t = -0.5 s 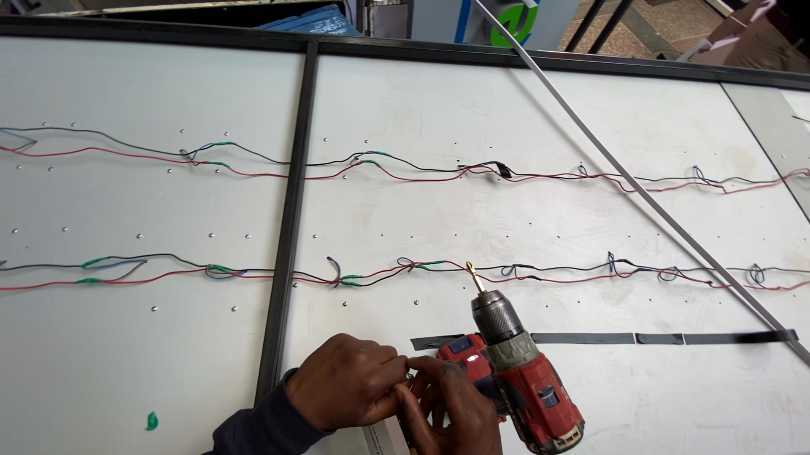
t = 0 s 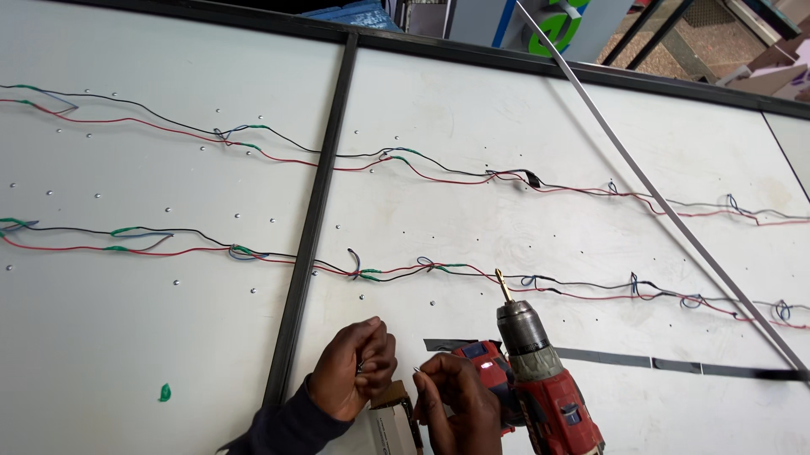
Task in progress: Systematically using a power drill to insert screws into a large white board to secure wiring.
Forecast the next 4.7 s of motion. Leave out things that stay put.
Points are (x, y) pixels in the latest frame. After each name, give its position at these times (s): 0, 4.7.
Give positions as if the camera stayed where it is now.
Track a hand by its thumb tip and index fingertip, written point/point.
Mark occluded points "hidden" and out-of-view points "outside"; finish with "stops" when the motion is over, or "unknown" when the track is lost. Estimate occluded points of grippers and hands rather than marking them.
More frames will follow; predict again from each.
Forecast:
small silver screw: (416, 370) (493, 267)
left hand: (379, 324)/(365, 361) (360, 223)/(380, 229)
right hand: (420, 383)/(424, 383) outside

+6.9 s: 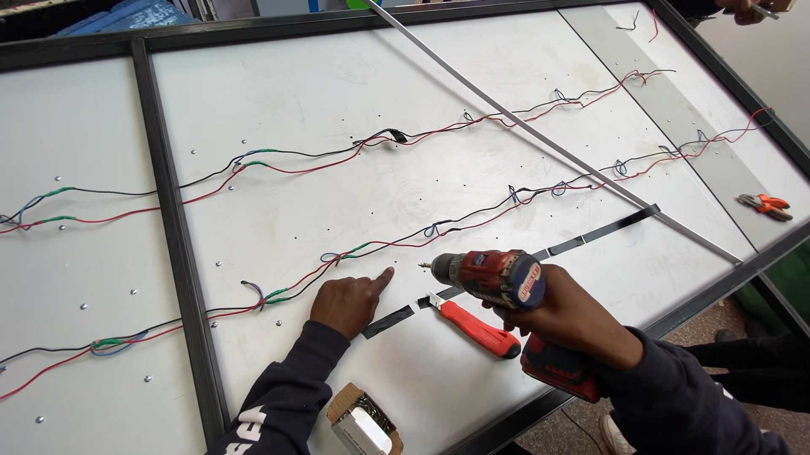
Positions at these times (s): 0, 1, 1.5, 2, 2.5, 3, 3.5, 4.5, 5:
red cordless drill: (500, 281) (485, 269) (481, 267) (452, 243) (451, 242) (449, 243) (449, 243) (451, 245) (448, 253)
left hand: (371, 296)/(388, 279) (374, 297)/(390, 282) (374, 299)/(389, 282) (374, 301)/(388, 284) (374, 300)/(389, 283) (375, 300)/(389, 284) (374, 300)/(388, 284) (357, 294)/(362, 281) (371, 280)/(385, 279)
right hand: (498, 321)/(501, 312) (488, 309)/(491, 301) (487, 305)/(490, 301) (474, 286)/(478, 281) (473, 284)/(478, 280) (474, 284)/(477, 280) (475, 282)/(476, 276) (479, 279)/(478, 269) (484, 278)/(473, 269)

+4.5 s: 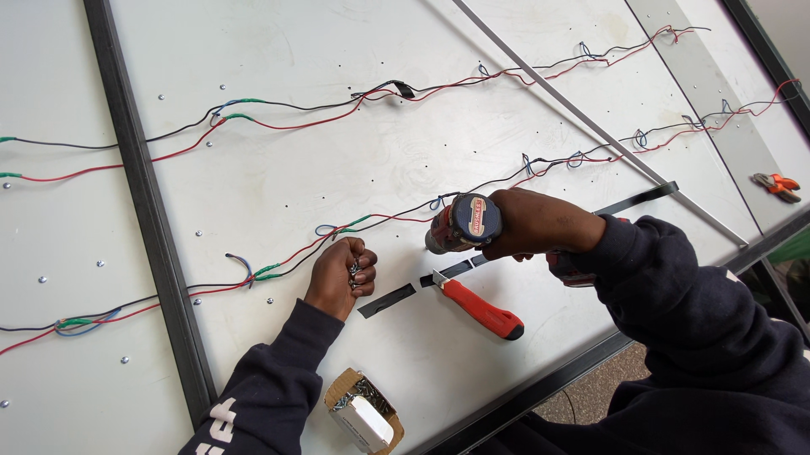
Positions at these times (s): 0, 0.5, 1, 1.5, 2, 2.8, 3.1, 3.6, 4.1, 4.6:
red cordless drill: (468, 224) (467, 234) (469, 226) (534, 290) (490, 315) (487, 316) (490, 312) (494, 301) (483, 251) (467, 237)
small silver screw: hidden hidden hidden hidden hidden (390, 264) (388, 264) (390, 258) (408, 238) (395, 235)
left hand: (357, 268)/(361, 253) (373, 254)/(388, 253) (374, 247)/(387, 262) (386, 252)/(395, 269) (376, 254)/(377, 260) (386, 255)/(384, 272) (387, 254)/(382, 273) (379, 243)/(397, 250) (331, 222)/(349, 235) (336, 223)/(347, 241)
right hand: (493, 260)/(491, 248) (500, 261)/(487, 249) (497, 253)/(495, 242) (519, 350)/(504, 295) (488, 361)/(506, 356) (474, 366)/(480, 342) (480, 352)/(461, 314) (478, 330)/(468, 304) (483, 291)/(488, 288) (468, 277)/(472, 267)

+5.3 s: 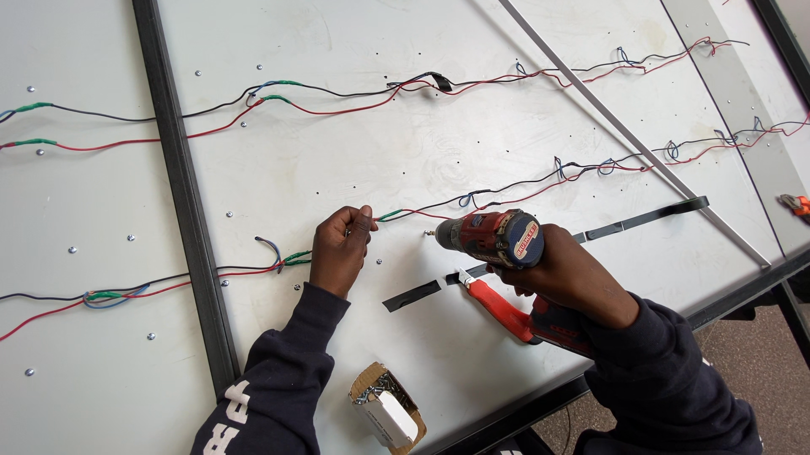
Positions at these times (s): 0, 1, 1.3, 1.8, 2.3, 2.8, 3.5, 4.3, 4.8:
red cordless drill: (499, 240) (476, 214) (474, 214) (472, 215) (469, 220) (471, 215) (508, 262) (516, 264) (509, 264)
handful of small silver screws: hidden (352, 233) (355, 236) (360, 242) (366, 242) (371, 246) (379, 251) hidden hidden
left hand: (369, 214)/(378, 235) (372, 216)/(379, 236) (372, 217)/(379, 237) (360, 236)/(378, 233) (368, 241)/(374, 229) (387, 229)/(400, 233) (393, 235)/(413, 222) (389, 252)/(393, 246) (387, 251)/(389, 244)
right hand: (504, 282)/(504, 270) (494, 258)/(498, 249) (494, 256)/(495, 241) (495, 253)/(494, 240) (492, 257)/(493, 235) (499, 247)/(497, 234) (495, 300)/(465, 271) (508, 299)/(487, 278) (502, 297)/(483, 273)

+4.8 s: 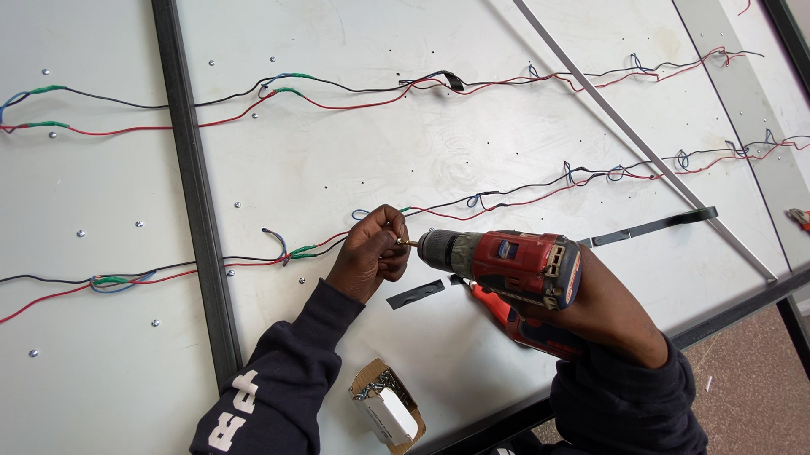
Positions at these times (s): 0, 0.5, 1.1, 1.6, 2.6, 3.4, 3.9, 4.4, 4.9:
red cordless drill: (519, 267) (522, 258) (516, 194) (489, 163) (462, 132) (450, 130) (447, 132) (457, 132) (523, 218)
small silver screw: (400, 241) (401, 226) (423, 179) (412, 171) stops
left hand: (395, 249)/(397, 242) (397, 226)/(406, 220) (379, 209)/(396, 213) (385, 219)/(394, 216) (386, 220)/(394, 217) (386, 220)/(394, 218) (383, 233)/(393, 219) (377, 247)/(390, 223) (393, 235)/(403, 228)
right hand: (510, 299)/(492, 275) (495, 308)/(497, 262) (493, 233)/(501, 233) (477, 209)/(486, 211) (477, 182)/(478, 181) (475, 176)/(474, 171) (471, 176)/(471, 171) (476, 173)/(486, 168) (500, 259)/(493, 228)

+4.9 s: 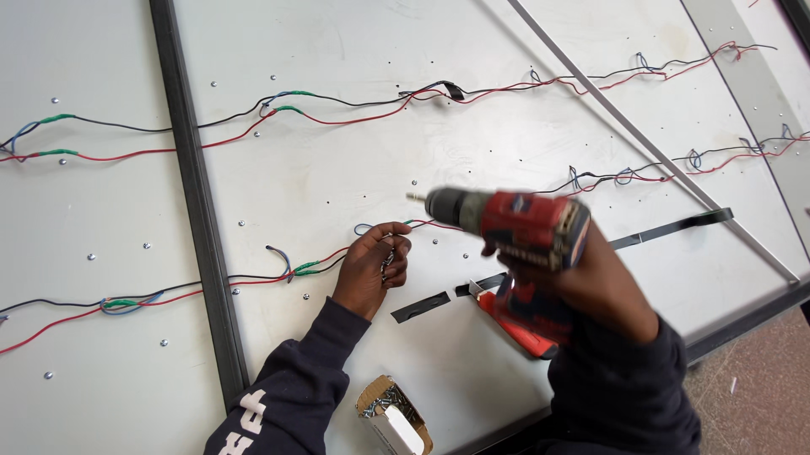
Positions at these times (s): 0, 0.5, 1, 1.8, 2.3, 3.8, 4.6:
red cordless drill: (525, 230) (541, 312) (546, 316) (532, 306) (504, 230) (412, 174) (384, 155)
handful of small silver screws: (387, 258) (393, 264) (398, 270) (394, 268) hidden hidden hidden
small silver screw: hidden (419, 263) (430, 264) (420, 256) (391, 205) (350, 197) (348, 197)
left hand: (396, 247)/(407, 240) (418, 268)/(443, 261) (422, 270)/(444, 272) (414, 268)/(437, 243) (405, 266)/(388, 231) (397, 281)/(393, 239) (398, 281)/(391, 240)
right hand: (503, 273)/(496, 241) (508, 346)/(502, 311) (513, 344)/(507, 325) (487, 354)/(501, 307) (473, 276)/(485, 255) (423, 219)/(431, 215) (412, 203)/(420, 197)

